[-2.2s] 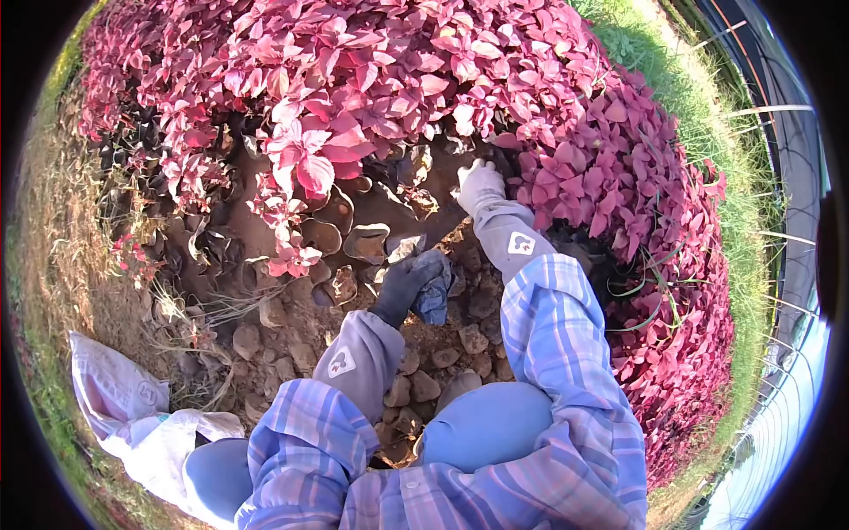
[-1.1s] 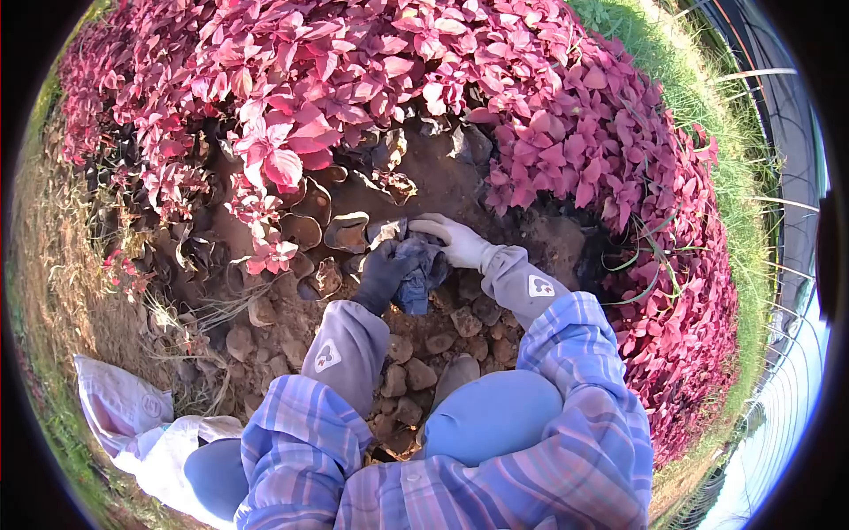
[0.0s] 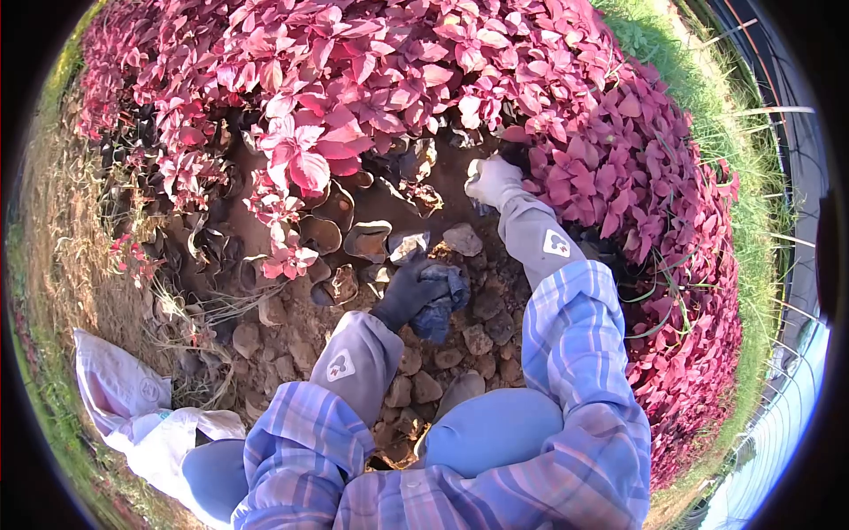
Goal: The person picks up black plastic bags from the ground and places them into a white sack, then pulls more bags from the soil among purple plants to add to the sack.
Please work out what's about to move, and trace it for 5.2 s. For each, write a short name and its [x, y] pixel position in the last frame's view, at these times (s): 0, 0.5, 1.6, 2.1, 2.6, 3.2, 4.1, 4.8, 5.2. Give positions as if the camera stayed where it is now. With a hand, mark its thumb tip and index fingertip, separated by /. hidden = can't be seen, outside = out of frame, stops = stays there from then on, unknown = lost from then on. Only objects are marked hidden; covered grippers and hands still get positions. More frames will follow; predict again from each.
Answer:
bundle of crumpled black plastic bags: [439, 301] [449, 288] [453, 321] [458, 312] [447, 307] [461, 328] [458, 336] [466, 328] [465, 324]
black plastic nursery bag: [483, 201] [462, 249] hidden hidden hidden hidden hidden hidden hidden
black plastic nursery bag: [409, 245] [409, 245] [408, 255] [421, 263] stops
black plastic nursery bag: hidden hidden hidden [435, 222] [435, 222] [458, 220] hidden hidden hidden
black plastic nursery bag: hidden hidden [397, 208] [397, 208] [397, 208] [397, 208] [394, 206] [437, 210] [452, 218]
left hand: [446, 288]/[446, 266] [452, 282]/[446, 267] [454, 324]/[453, 304] [453, 312]/[449, 298] [451, 299]/[447, 283] [460, 324]/[460, 309] [470, 327]/[467, 303] [459, 333]/[458, 312] [459, 329]/[455, 310]
right hand: [473, 184]/[478, 176] [449, 215]/[442, 210] [405, 259]/[412, 227] [474, 228]/[478, 219] [453, 226]/[456, 213] [466, 201]/[468, 201] [396, 219]/[387, 204] [436, 196]/[434, 192] [447, 225]/[440, 203]

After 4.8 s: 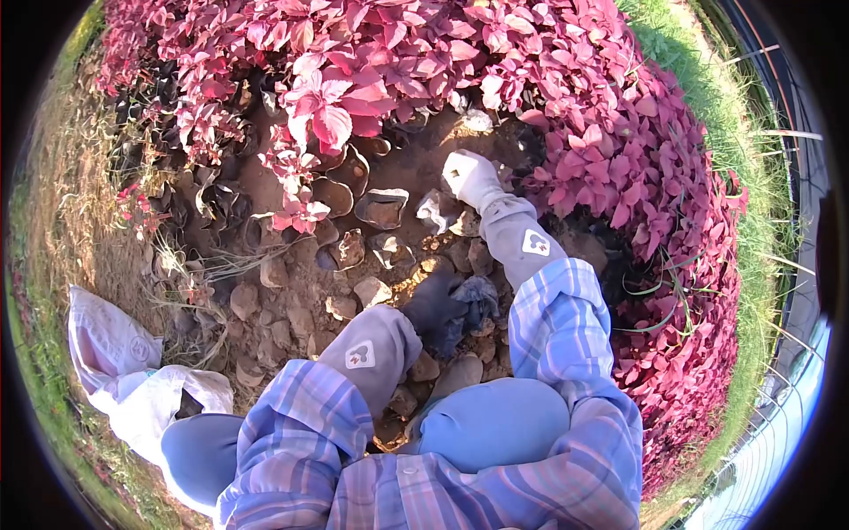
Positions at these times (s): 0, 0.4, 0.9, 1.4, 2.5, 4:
bundle of crumpled black plastic bags: [471, 305] [470, 300] [463, 301] [467, 297] [456, 301] [438, 272]
black plastic nursery bag: [451, 185] [466, 194] [473, 178] [464, 186] hidden hidden
black plastic nursery bag: [381, 208] [381, 208] [381, 208] [381, 208] [381, 208] [439, 240]
left hand: [463, 309]/[464, 288] [464, 305]/[461, 286] [459, 303]/[453, 285] [463, 302]/[457, 283] [459, 299]/[456, 276] [439, 253]/[422, 224]
right hand: [451, 171]/[450, 168] [459, 201]/[455, 179] [484, 172]/[485, 169] [452, 176]/[453, 169] [383, 194]/[386, 193] [419, 213]/[424, 209]

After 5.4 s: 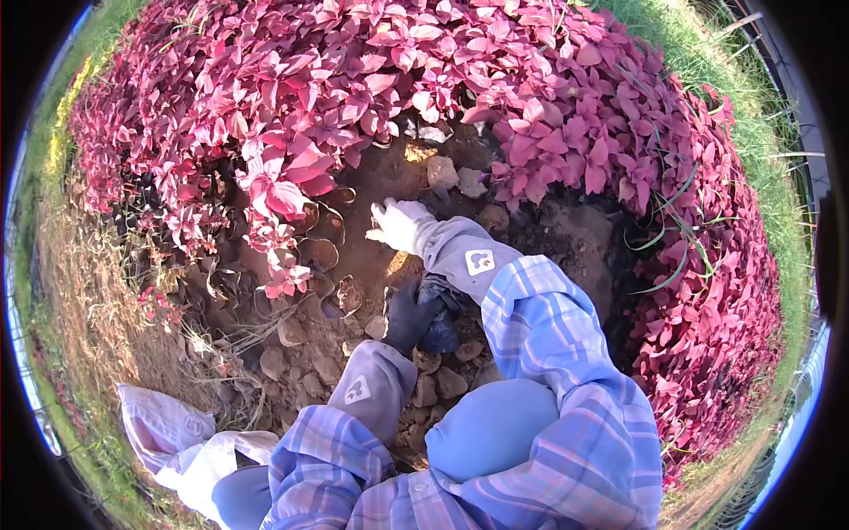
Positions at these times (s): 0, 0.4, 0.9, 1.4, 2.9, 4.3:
bundle of crumpled black plastic bags: [439, 311] [432, 298] [413, 286] [432, 301] [307, 371] [309, 375]
black plastic nursery bag: [386, 225] [388, 224] [426, 222] [448, 226] hidden hidden
left hand: [438, 301]/[427, 283] [429, 291]/[413, 270] [408, 282]/[394, 261] [428, 292]/[417, 272] [307, 376]/[302, 350] [303, 374]/[296, 349]
right hand: [376, 231]/[380, 211] [383, 210]/[383, 202] [414, 210]/[411, 202] [439, 219]/[445, 208] [354, 281]/[358, 273] [366, 305]/[385, 284]

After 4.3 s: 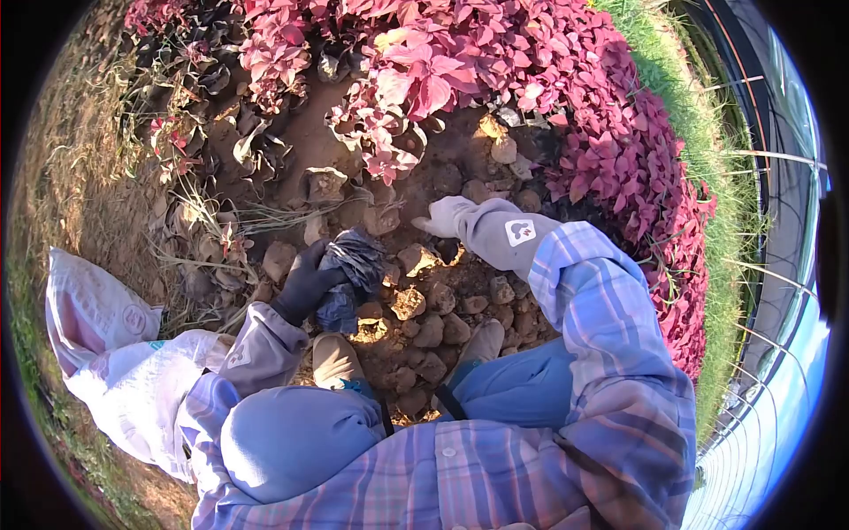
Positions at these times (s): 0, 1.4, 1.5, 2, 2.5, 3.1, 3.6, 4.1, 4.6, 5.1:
bundle of crumpled black plastic bags: [350, 276] [374, 285] [372, 285] [370, 288] [371, 287] [365, 292] [369, 295] [369, 296] [373, 297] [377, 298]
black plastic nursery bag: hidden hidden hidden hidden [453, 132] [484, 138] [465, 158] [469, 196] [482, 201] [479, 220]
left hand: [346, 273]/[343, 244] [372, 287]/[371, 253] [370, 287]/[368, 255] [370, 287]/[365, 257] [369, 288]/[365, 258] [363, 293]/[358, 266] [366, 297]/[361, 267] [369, 298]/[364, 266] [373, 297]/[367, 269] [376, 299]/[372, 269]
right hand: [418, 228]/[435, 217] [423, 141]/[416, 132] [439, 150]/[431, 143] [430, 137]/[424, 126] [426, 156]/[423, 146] [477, 129]/[482, 122] [454, 144]/[458, 136] [458, 179]/[461, 166] [469, 189]/[465, 180] [490, 232]/[471, 214]

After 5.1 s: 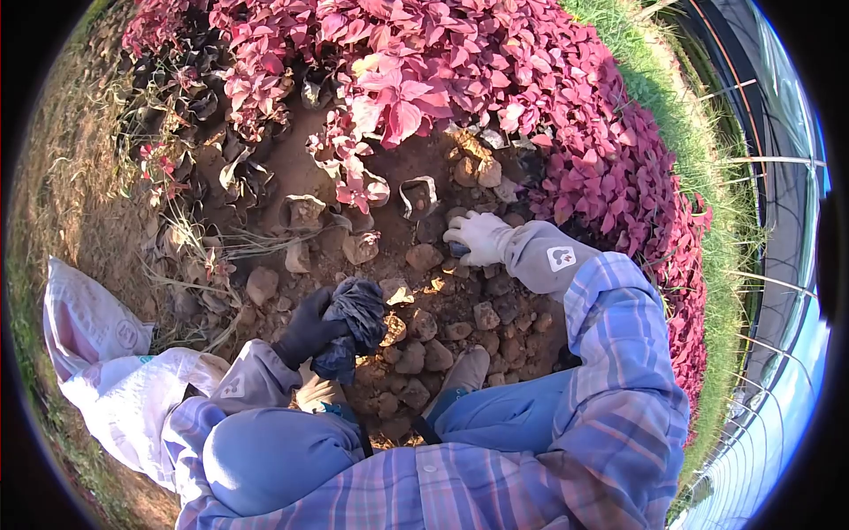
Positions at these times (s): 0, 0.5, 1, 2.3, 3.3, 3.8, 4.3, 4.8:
bundle of crumpled black plastic bags: [352, 325] [355, 326] [359, 330] [345, 319] [331, 323] [340, 339] [305, 312] [292, 316]
black plastic nursery bag: [459, 246] [468, 233] [370, 294] hidden hidden hidden hidden hidden
black plastic nursery bag: [418, 196] [418, 196] [418, 196] [424, 174] [392, 217] [428, 215] hidden hidden
left hand: [350, 326]/[347, 296] [353, 328]/[350, 293] [363, 322]/[358, 278] [340, 323]/[342, 291] [328, 327]/[326, 293] [342, 339]/[342, 305] [290, 308]/[285, 276] [288, 307]/[283, 283]
right hand: [470, 258]/[451, 240] [463, 229]/[460, 217] [354, 280]/[349, 263] [422, 179]/[419, 171] [366, 185]/[358, 186] [409, 204]/[417, 199] [291, 262]/[291, 264] [289, 227]/[300, 215]

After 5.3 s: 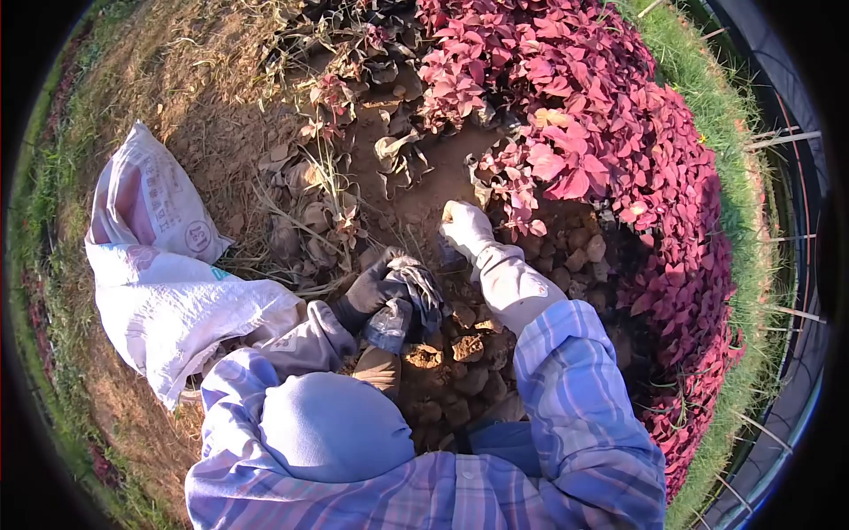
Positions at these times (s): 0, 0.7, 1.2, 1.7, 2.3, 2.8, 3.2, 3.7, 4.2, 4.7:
bundle of crumpled black plastic bags: [406, 299] [395, 271] [402, 320] [387, 406] [388, 449] [278, 398] [376, 338] [382, 314] [314, 323] [330, 338]
black plastic nursery bag: hidden [417, 166] [387, 210] [454, 236] [372, 406] hidden hidden hidden hidden hidden
black plastic nursery bag: hidden hidden hidden hidden hidden hidden hidden hidden [296, 191] [311, 161]
left hand: [406, 292]/[410, 254] [393, 258]/[395, 236] [403, 309]/[393, 277] [384, 390]/[371, 361] [386, 422]/[362, 381] [263, 386]/[255, 361] [348, 338]/[341, 334] [358, 315]/[348, 314] [297, 320]/[294, 318] [311, 335]/[306, 334]
right hand: [439, 228]/[444, 221] [424, 155]/[429, 164] [389, 201]/[396, 193] [459, 221]/[470, 218] [359, 365]/[381, 357] [373, 236]/[381, 237] [376, 165]/[384, 148] [344, 154]/[353, 158] [283, 183]/[294, 183] [303, 136]/[325, 151]

